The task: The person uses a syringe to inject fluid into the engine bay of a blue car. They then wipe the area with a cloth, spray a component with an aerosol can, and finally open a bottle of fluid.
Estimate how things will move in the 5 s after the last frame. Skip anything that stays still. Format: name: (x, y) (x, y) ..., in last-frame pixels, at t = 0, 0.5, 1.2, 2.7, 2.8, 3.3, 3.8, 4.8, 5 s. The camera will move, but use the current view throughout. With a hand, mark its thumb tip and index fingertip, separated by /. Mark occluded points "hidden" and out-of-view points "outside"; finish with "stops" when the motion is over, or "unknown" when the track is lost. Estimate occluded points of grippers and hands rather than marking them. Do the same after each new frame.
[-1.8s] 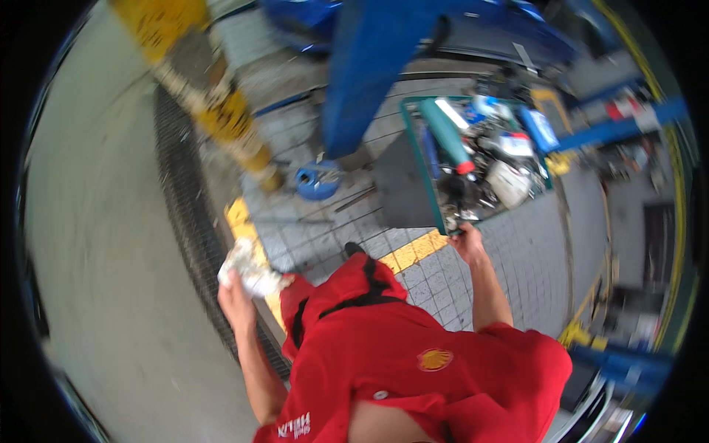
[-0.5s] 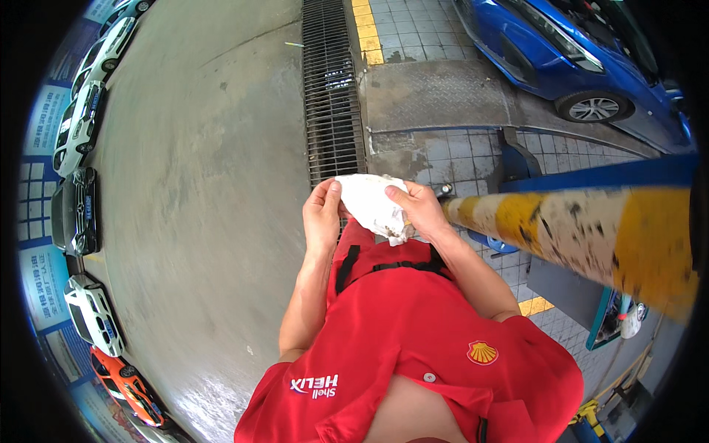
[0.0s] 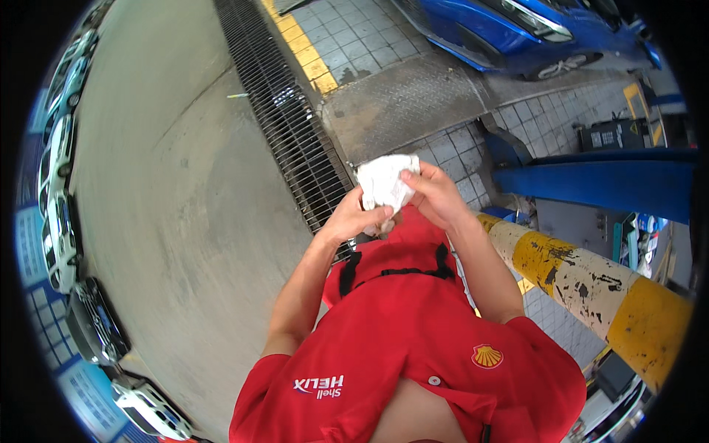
stained white cloth: (387, 185) (430, 96) (519, 36) outside outside outside (558, 1) outside outside
left hand: (389, 211)/(385, 181) (429, 99)/(433, 99) (515, 39)/(519, 54) outside stops
right hand: (405, 169)/(391, 164) (457, 84)/(438, 91) (534, 19)/(517, 19) outside outside outside outside outside outside

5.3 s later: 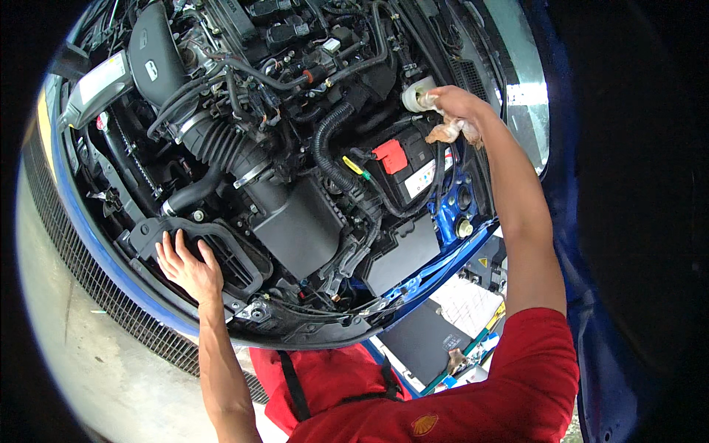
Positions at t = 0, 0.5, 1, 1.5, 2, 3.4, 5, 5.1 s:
stained white cloth: (451, 125) (461, 120) (471, 156) (471, 207) (447, 215) (413, 146) (479, 100) (480, 101)
right hand: (436, 100)/(423, 94) (438, 106)/(427, 100) (466, 134)/(455, 126) (476, 185)/(456, 170) (449, 184)/(432, 177) (419, 102)/(412, 100) (440, 106)/(428, 95) (440, 106)/(428, 97)

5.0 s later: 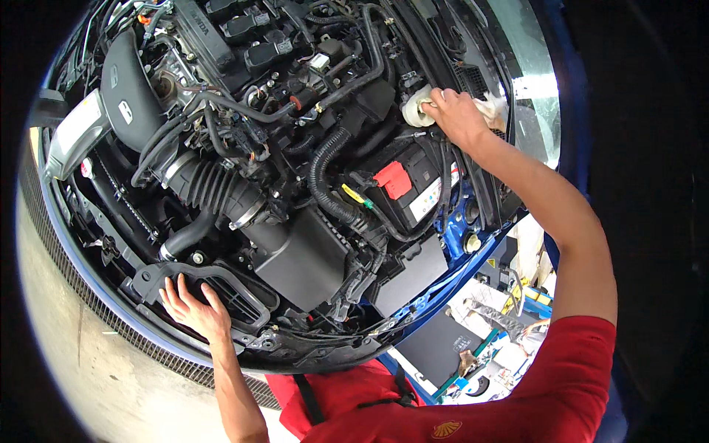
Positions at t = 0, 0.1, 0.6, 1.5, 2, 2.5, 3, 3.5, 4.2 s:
stained white cloth: (485, 111) (487, 112) (443, 148) (460, 163) (452, 153) (445, 153) (465, 178) (460, 347) (430, 363)
right hand: (444, 119)/(431, 107) (445, 119)/(431, 109) (422, 119)/(420, 120) (468, 136)/(454, 122) (458, 131)/(453, 112) (437, 126)/(423, 109) (465, 150)/(461, 144) (477, 330)/(469, 320) (450, 350)/(441, 343)

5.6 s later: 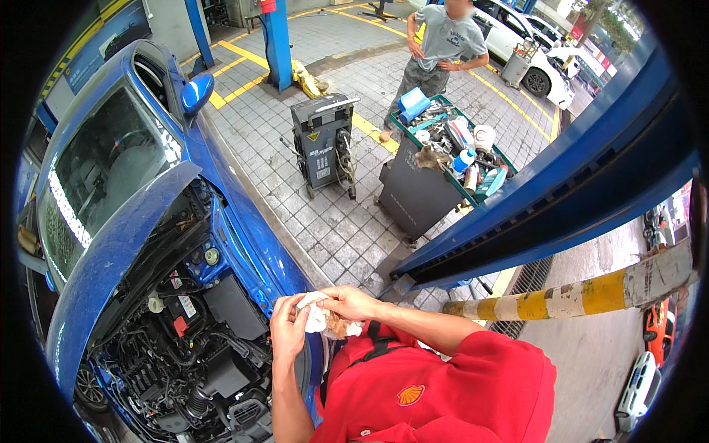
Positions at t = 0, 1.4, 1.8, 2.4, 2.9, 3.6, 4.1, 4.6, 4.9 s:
stained white cloth: (326, 318) (321, 326) (326, 330) (336, 279) (357, 285) (353, 277) (362, 282) (390, 308) (397, 328)
small translucent plastic strainer cup: (212, 256) (212, 256) (212, 256) (212, 256) (210, 260) (232, 221) (299, 228) (367, 298) (390, 315)
left hand: (307, 312)/(305, 301) (318, 330)/(297, 313) (317, 334)/(308, 322) (237, 298)/(228, 300) (216, 265)/(197, 273) (243, 245)/(219, 225) (273, 237)/(299, 217) (346, 294)/(360, 267) (379, 313)/(385, 289)
right hand: (319, 305)/(312, 302) (328, 303)/(311, 295) (330, 320)/(320, 316) (325, 269)/(320, 267) (349, 274)/(346, 273) (346, 264)/(343, 263) (355, 267)/(352, 264) (394, 302)/(392, 288) (400, 320)/(398, 308)

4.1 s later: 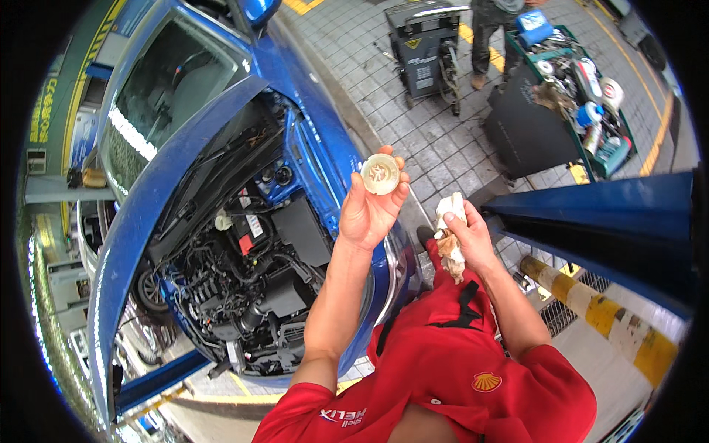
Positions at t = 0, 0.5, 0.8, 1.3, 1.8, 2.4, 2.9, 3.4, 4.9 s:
stained white cloth: (450, 233) (469, 294) (468, 314) (521, 315) (508, 308) (528, 320) (537, 326) (525, 336) (556, 334)
small translucent plastic strainer cup: (380, 174) (447, 278) (466, 304) (474, 307) (510, 305) (526, 314) (528, 313) stops
left hand: (348, 174)/(387, 148) (425, 265)/(451, 231) (455, 292)/(472, 265) (460, 303)/(474, 259) (500, 302)/(510, 260) (508, 315)/(525, 265) (511, 318)/(529, 262) (511, 322)/(529, 267) (512, 315)/(533, 263)
right hand: (446, 215)/(444, 208) (475, 291)/(480, 272) (475, 308)/(478, 293) (526, 304)/(516, 293) (517, 306)/(516, 288) (535, 315)/(530, 297) (548, 322)/(546, 305) (531, 329)/(526, 317) (549, 335)/(556, 306)

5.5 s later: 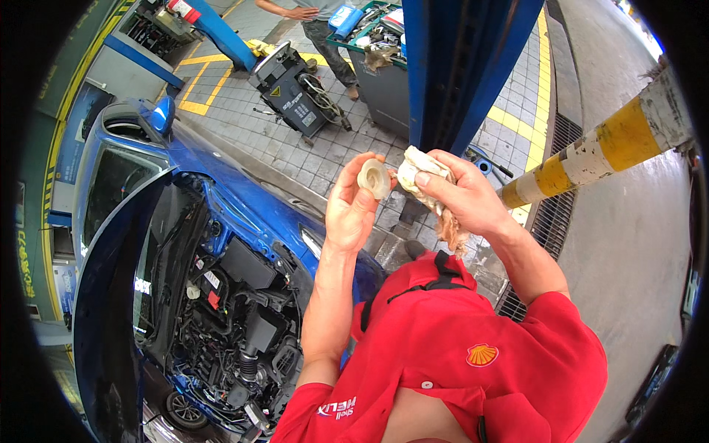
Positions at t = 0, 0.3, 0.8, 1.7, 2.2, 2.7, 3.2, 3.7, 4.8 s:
stained white cloth: (430, 190) (435, 216) (461, 208) (522, 291) (554, 322) (569, 324) (598, 249) (594, 161) (453, 48)
small translucent plastic strainer cup: (374, 178) (405, 183) (428, 189) (467, 225) (546, 227) (571, 231) (593, 198) (567, 146) (519, 118)
left hand: (366, 193)/(370, 153) (419, 202)/(406, 164) (440, 206)/(428, 172) (473, 241)/(471, 212) (545, 240)/(552, 212) (570, 242)/(577, 217) (596, 207)/(595, 187) (575, 152)/(562, 138) (526, 115)/(513, 116)
right hand: (415, 177)/(405, 173) (418, 181)/(407, 184) (444, 197)/(438, 190) (526, 277)/(522, 274) (561, 313)/(558, 310) (579, 318)/(576, 313) (604, 240)/(600, 239) (596, 151)/(593, 153) (465, 56)/(453, 47)

